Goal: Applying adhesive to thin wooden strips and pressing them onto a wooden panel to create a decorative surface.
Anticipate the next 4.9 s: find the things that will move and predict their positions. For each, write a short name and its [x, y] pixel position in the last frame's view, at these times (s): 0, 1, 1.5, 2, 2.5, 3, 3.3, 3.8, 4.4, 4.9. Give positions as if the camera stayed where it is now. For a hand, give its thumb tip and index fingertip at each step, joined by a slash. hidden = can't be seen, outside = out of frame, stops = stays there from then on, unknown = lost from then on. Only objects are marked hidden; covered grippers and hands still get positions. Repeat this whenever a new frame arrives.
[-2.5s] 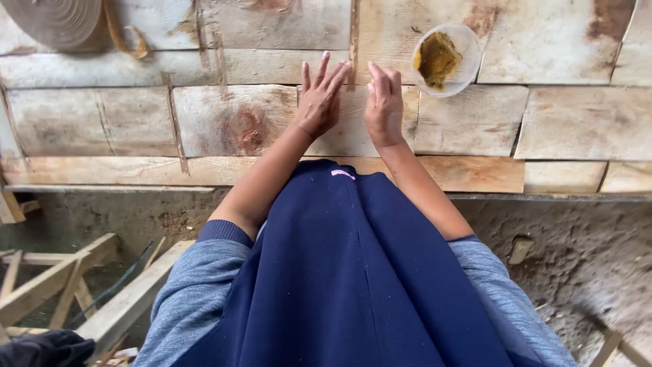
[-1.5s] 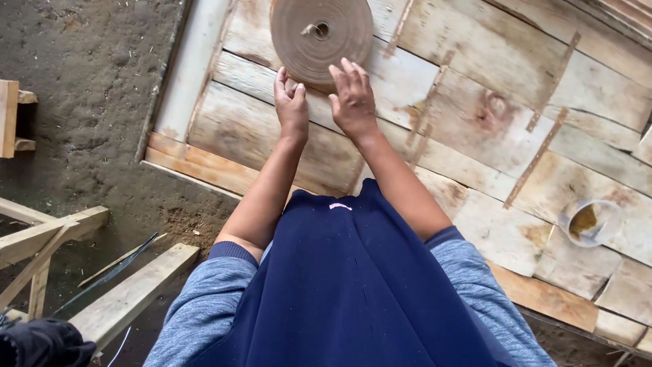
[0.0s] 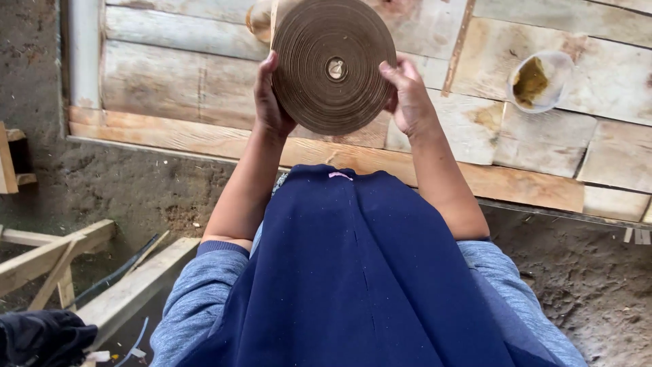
large roll of brown paper tape: [334, 67] [291, 83] stops
strip of perforated brown tape: hidden hidden hidden hidden hidden hidden [420, 96] [434, 95] [463, 120] [494, 64]
left hand: [273, 55]/[297, 41] [328, 113]/[342, 80] [316, 136]/[319, 148] [318, 86]/[280, 104] [294, 62]/[292, 78] [314, 78]/[307, 79] [318, 67]/[307, 74] [297, 18]/[308, 36] [301, 38]/[299, 16] [411, 73]/[401, 23]
right hand: [380, 65]/[383, 61] [321, 92]/[326, 78] [352, 71]/[348, 66] [342, 37]/[333, 25] [390, 54]/[377, 46] [317, 69]/[312, 57] [319, 67]/[320, 67] [394, 52]/[391, 56] [521, 69]/[536, 57] [499, 68]/[509, 37]

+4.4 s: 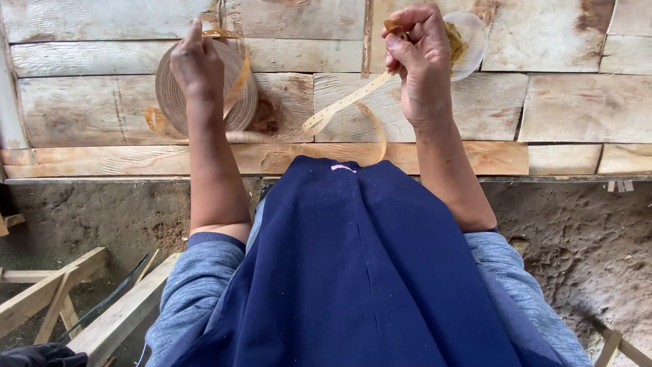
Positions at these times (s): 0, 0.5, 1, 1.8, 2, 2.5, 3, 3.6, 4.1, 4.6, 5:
strip of perforated brown tape: [346, 102] [355, 39] [441, 65] [447, 93] [467, 73] [456, 68] [439, 70] [472, 51] [473, 58] [422, 75] [413, 69]
left hand: [204, 40]/[196, 18] [307, 59]/[283, 8] [409, 102]/[402, 111] [413, 108]/[411, 117] [413, 93]/[404, 109] [439, 76]/[432, 92] [446, 72]/[433, 86] [448, 64]/[445, 79] [436, 73]/[425, 96] [472, 27]/[454, 60] [442, 47]/[415, 97]
right hand: [388, 39]/[396, 24] [363, 42]/[357, 8] [466, 56]/[491, 9] [493, 64]/[523, 40] [560, 54]/[562, 47] [485, 73]/[474, 49] [423, 93]/[435, 67] [541, 43]/[560, 19] [423, 97]/[435, 64] stops

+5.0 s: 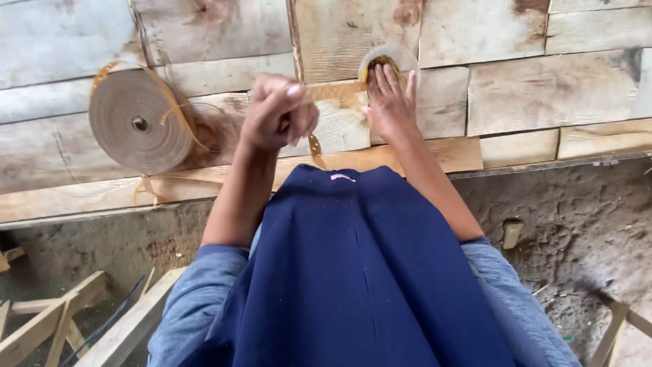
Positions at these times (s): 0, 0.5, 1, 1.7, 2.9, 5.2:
strip of perforated brown tape: [326, 92] [265, 115] [221, 165] [246, 152] [244, 160] [241, 149]
left hand: [303, 89]/[296, 135] [254, 157]/[272, 150] [220, 142]/[237, 123] [225, 108]/[231, 99] [229, 103]/[229, 108] [190, 67]/[186, 74]
right hand: [365, 109]/[370, 75] [293, 99]/[287, 106] [197, 125]/[202, 120] [244, 173]/[244, 179] [243, 189]/[239, 194] [240, 185]/[240, 192]

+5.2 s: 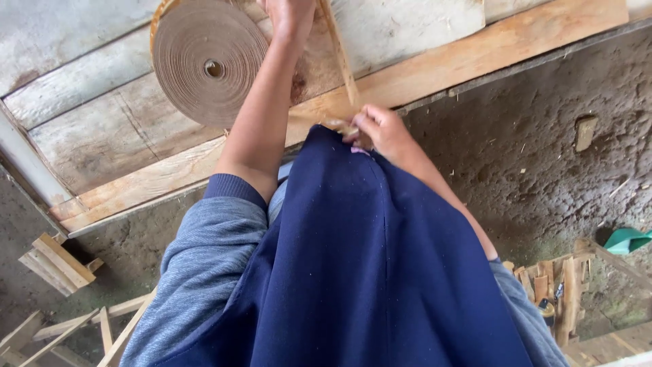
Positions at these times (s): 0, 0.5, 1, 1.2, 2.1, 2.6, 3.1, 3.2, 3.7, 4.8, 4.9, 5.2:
strip of perforated brown tape: [346, 73] [352, 83] [353, 83] [351, 84] [349, 87] [349, 87] [351, 93] [352, 98] [354, 103] [357, 109] [359, 109] [349, 145]
right hand: [351, 118]/[351, 128] [361, 120]/[360, 133] [361, 119]/[363, 137] [359, 119]/[362, 138] [356, 120]/[358, 139] [356, 120]/[360, 140] [356, 119]/[359, 139] [356, 121]/[357, 138] [357, 118]/[360, 140] [359, 118]/[369, 138] stops

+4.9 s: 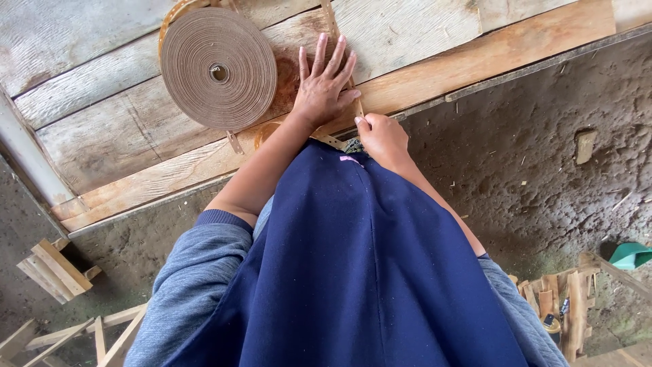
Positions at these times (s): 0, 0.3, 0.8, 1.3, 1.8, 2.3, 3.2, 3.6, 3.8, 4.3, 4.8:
strip of perforated brown tape: [360, 110] [349, 145] [389, 132] [400, 53] [398, 34] [395, 2] [425, 79] [431, 90] [436, 86] [472, 51] outside
left hand: [360, 92]/[356, 53] [365, 104]/[354, 52] [363, 103]/[355, 52] [362, 105]/[346, 49] [362, 102]/[345, 50] [360, 103]/[346, 50] [358, 99]/[340, 45] [359, 84]/[336, 37] [341, 55]/[328, 24] outside outside
right hand: [361, 119]/[370, 138] [360, 117]/[371, 135] [399, 78]/[405, 102] [329, 26]/outside [320, 11]/outside outside [356, 83]/[364, 51] [350, 110]/[369, 67] [377, 86]/[378, 66] [450, 29]/[449, 6] [515, 17]/[508, 17]

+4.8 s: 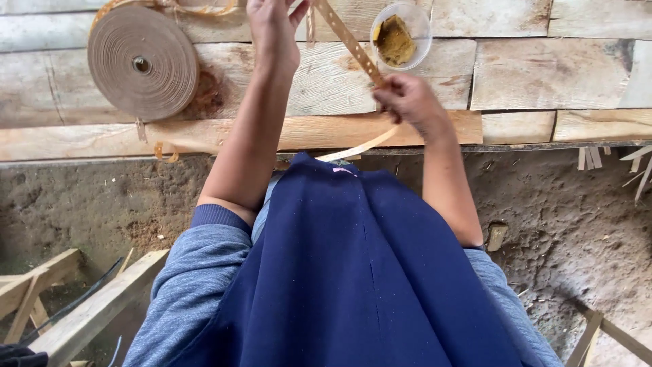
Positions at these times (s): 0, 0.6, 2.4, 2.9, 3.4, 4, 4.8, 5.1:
strip of perforated brown tape: [367, 66] [399, 27] [394, 22] outside outside outside outside outside
clear plastic cup with yellow sponge: [400, 37] [400, 37] [395, 48] [392, 59] stops
left hand: outside [389, 11]/[386, 11] unknown
right hand: [376, 95]/[374, 93] [413, 31]/outside [395, 47]/outside outside outside outside outside outside

